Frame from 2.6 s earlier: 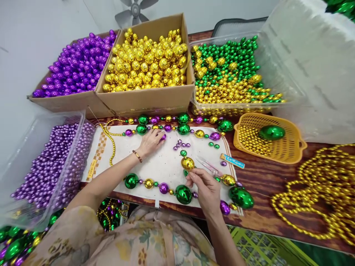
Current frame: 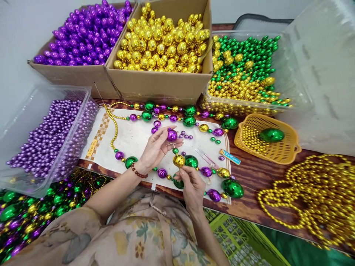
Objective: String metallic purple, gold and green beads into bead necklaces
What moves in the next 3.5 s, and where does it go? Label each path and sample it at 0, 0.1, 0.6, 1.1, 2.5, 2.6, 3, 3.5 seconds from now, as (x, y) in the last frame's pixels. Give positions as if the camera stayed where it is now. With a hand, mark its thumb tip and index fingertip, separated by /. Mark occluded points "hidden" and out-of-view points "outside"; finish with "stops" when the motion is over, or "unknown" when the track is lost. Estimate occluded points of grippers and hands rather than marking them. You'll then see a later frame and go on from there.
purple, gold and green bead strand: (179, 162) (180, 160) (186, 159) (201, 161) (186, 156) (185, 155) stops
large purple bead: (172, 135) (174, 138) (187, 141) (196, 149) (175, 136) stops
left hand: (170, 129)/(174, 127) (172, 133)/(177, 130) (184, 138)/(189, 135) (225, 91)/(230, 96) (167, 114)/(168, 118) stops
right hand: (181, 168)/(178, 170) (181, 167)/(178, 168) (188, 164)/(186, 167) (206, 163)/(198, 166) (190, 162)/(187, 167) (189, 162)/(187, 167) (188, 161)/(186, 166) (187, 161)/(185, 165)

